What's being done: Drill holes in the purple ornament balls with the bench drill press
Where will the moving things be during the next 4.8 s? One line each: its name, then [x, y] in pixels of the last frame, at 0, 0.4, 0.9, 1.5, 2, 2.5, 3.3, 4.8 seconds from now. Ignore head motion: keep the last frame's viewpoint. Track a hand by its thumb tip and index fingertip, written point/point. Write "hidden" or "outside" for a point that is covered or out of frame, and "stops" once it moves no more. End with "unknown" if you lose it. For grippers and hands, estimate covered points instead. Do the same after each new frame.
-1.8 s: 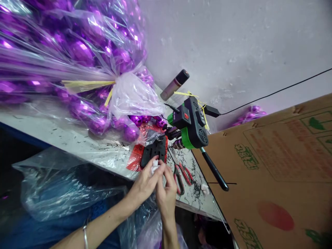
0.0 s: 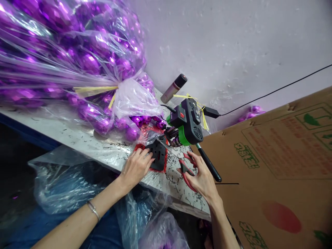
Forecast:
right hand: [182, 169]/[186, 152] [182, 167]/[185, 150] [182, 165]/[185, 148] [180, 165]/[183, 147] [180, 164]/[181, 146] [176, 170]/[177, 151] [176, 169]/[177, 152] [180, 166]/[181, 147]

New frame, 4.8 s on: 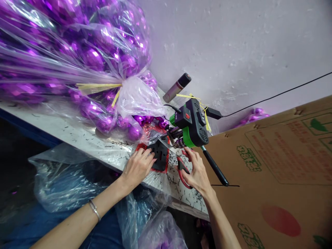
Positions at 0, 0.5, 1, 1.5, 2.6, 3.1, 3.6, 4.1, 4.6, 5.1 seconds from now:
red-handled scissors: [181, 163] [184, 164] [188, 167] [190, 178] stops
right hand: [182, 166]/[183, 147] [185, 170]/[184, 152] [189, 173]/[189, 158] [174, 153]/[172, 151] [173, 150]/[169, 150] [176, 150]/[174, 151] [169, 148]/[167, 148] [171, 149]/[169, 149] [171, 150]/[170, 151] [174, 149]/[170, 152]

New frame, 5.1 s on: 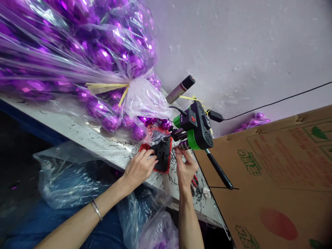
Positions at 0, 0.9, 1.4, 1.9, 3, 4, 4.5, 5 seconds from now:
right hand: [177, 150]/[173, 154] [169, 153]/[167, 153] [172, 152]/[170, 152] [175, 150]/[172, 150] unknown

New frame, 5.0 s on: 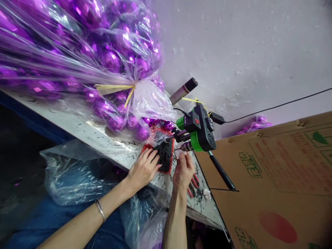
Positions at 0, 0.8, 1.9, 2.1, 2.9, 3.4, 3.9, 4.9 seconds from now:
folded white tissue: hidden hidden hidden hidden hidden [155, 161] [150, 148] [149, 150]
crumpled white tissue wad: [207, 194] [207, 194] [207, 194] [207, 194] [207, 194] [207, 194] [211, 192] [180, 155]
small white tissue scrap: [179, 152] [176, 148] hidden hidden [171, 165] hidden hidden hidden
left hand: [160, 163]/[159, 156] [159, 164]/[160, 156] [158, 164]/[160, 157] [159, 164]/[160, 157] [160, 163]/[161, 157] [161, 162]/[158, 154] [154, 149]/[153, 141] [152, 151]/[154, 145]

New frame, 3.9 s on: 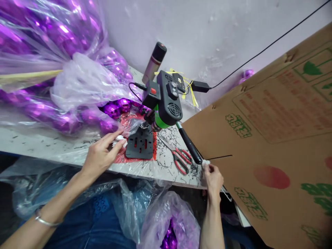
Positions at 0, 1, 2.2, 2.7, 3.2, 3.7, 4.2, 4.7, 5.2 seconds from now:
red-handled scissors: [176, 154] [176, 154] [176, 154] [176, 154] [176, 154] [176, 154] [180, 153] [192, 156] [197, 158]
folded white tissue: [120, 140] [121, 143] [125, 145] [126, 146] [125, 147] [118, 144] [124, 148] [128, 147] [155, 162]
crumpled white tissue wad: [206, 164] [154, 138] [149, 143] [159, 148] [159, 150] [200, 160] [208, 165] hidden hidden
left hand: [124, 140]/[125, 132] [124, 143]/[127, 136] [127, 147]/[131, 139] [125, 147]/[132, 141] [124, 147]/[130, 140] [122, 144]/[125, 138] [128, 148]/[122, 143] [133, 140]/[127, 141] [152, 157]/[150, 156]
right hand: [206, 161]/[207, 164] [155, 135]/[154, 135] [149, 145]/[152, 144] [157, 146]/[160, 148] [158, 147]/[160, 149] [201, 159]/[201, 160] [183, 162]/[182, 149] [195, 162]/[194, 154] [161, 166]/[154, 153]

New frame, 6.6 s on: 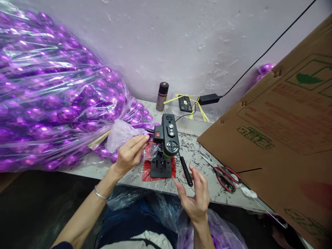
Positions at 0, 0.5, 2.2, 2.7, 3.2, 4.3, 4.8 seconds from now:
clear plastic sheet: [148, 203] [148, 203] [144, 212] [144, 211] [144, 208] [140, 204] [140, 204]
purple ornament ball: hidden hidden hidden hidden hidden [143, 173] [147, 179]
left hand: [144, 144]/[151, 137] [119, 147]/[113, 133] [113, 221]/[125, 227] [126, 222]/[134, 211] [134, 210]/[140, 200] [136, 174]/[142, 168] [145, 187]/[147, 171]
right hand: [179, 180]/[195, 169] [131, 166]/[134, 152] outside [167, 232]/[163, 235] unknown

